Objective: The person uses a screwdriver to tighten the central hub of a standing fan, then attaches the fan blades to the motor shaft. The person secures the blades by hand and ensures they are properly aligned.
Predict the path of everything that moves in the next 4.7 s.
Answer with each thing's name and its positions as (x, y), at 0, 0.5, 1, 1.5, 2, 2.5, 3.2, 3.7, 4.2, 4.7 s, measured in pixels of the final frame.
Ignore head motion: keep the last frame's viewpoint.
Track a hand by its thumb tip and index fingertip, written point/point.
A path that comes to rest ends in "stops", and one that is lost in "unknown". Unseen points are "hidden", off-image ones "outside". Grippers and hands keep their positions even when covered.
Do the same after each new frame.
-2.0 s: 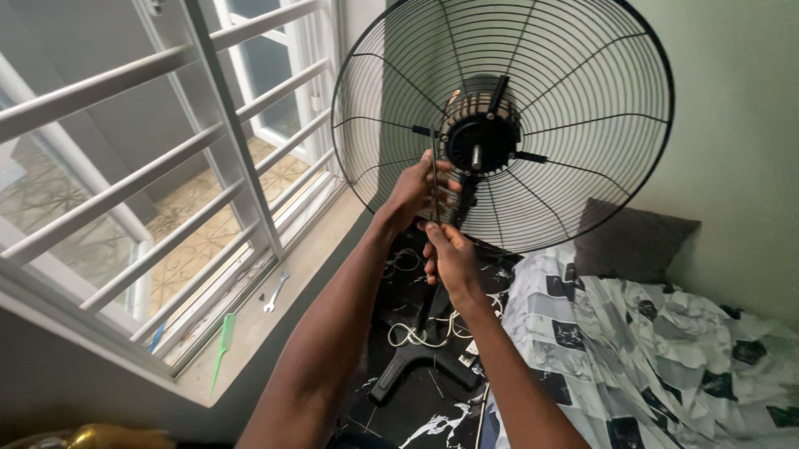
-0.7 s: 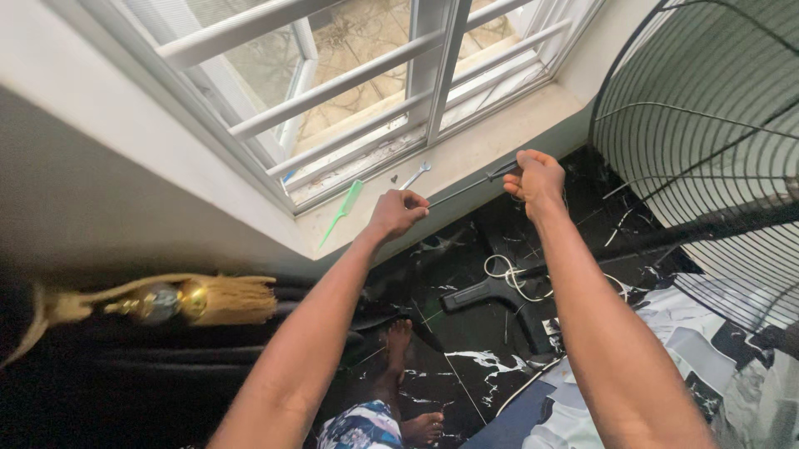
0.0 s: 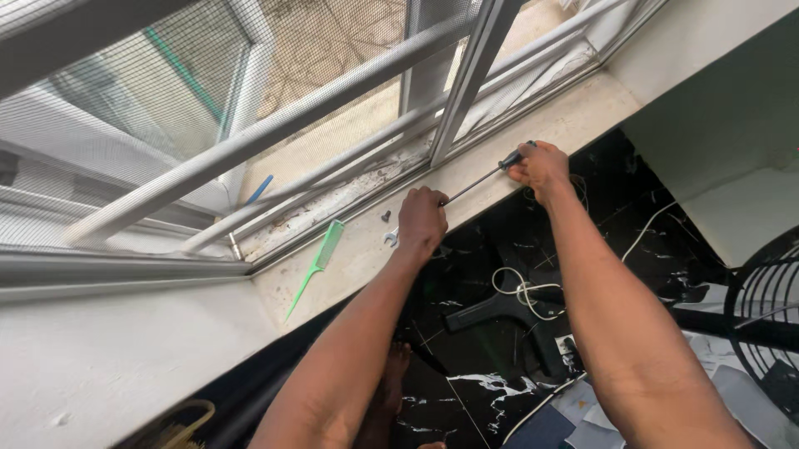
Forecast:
black-handled screwdriver: (484, 177) (479, 148) (473, 150) stops
black standing fan with wire guard: (764, 324) (764, 324) (764, 324) (764, 324) outside outside outside stops
left hand: (439, 209)/(445, 203) (437, 187)/(443, 184) (482, 232)/(481, 235) (511, 270)/(512, 262) (769, 69)/outside outside outside outside outside outside
right hand: (521, 147)/(526, 146) (501, 149)/(508, 139) (511, 189)/(510, 182) (614, 279)/(601, 259) unknown

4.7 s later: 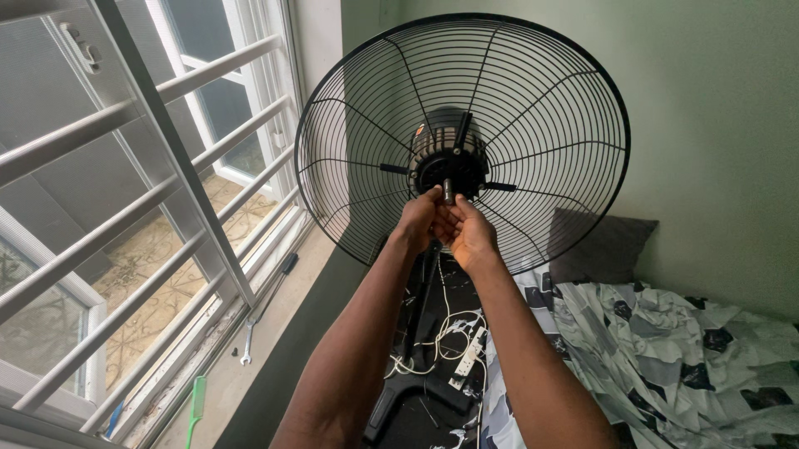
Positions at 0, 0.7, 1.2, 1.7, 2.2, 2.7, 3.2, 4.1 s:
black three-blade fan propeller: hidden hidden (329, 432) (329, 432) (329, 432) (329, 432) outside (317, 422)
left hand: (436, 186)/(450, 203) (393, 273)/(404, 279) (332, 347)/(342, 351) (306, 392)/(312, 395) (302, 426)/(301, 434) (304, 445)/outside outside (328, 440)/(328, 434)
right hand: (462, 196)/(444, 204) (439, 280)/(423, 286) (385, 339)/(376, 348) (342, 365)/(337, 376) (335, 391)/(334, 402) (321, 423)/(324, 428) outside (335, 428)/(333, 423)

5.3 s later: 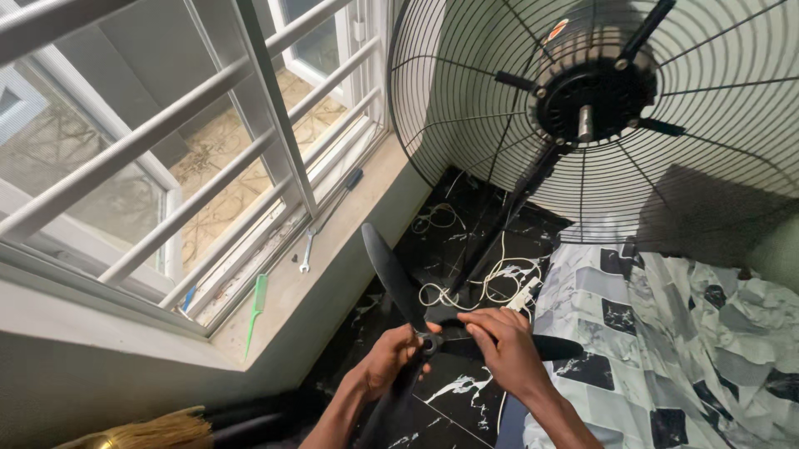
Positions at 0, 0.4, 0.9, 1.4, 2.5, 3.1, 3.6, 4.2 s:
black three-blade fan propeller: (429, 342) (502, 317) (646, 282) (707, 261) (589, 183) (578, 171) (576, 165) (586, 150)
left hand: (419, 338)/(437, 329) (478, 306)/(493, 279) (607, 283)/(594, 233) (616, 272)/(575, 232) (563, 167)/(551, 172) (554, 168)/(536, 179) (556, 163)/(538, 176) (553, 151)/(537, 166)
right hand: (469, 327)/(460, 316) (537, 288)/(532, 270) (610, 270)/(591, 235) (701, 234)/(693, 223) (589, 174)/(581, 165) (579, 175)/(585, 160) (581, 172)/(589, 155) (579, 159)/(586, 141)

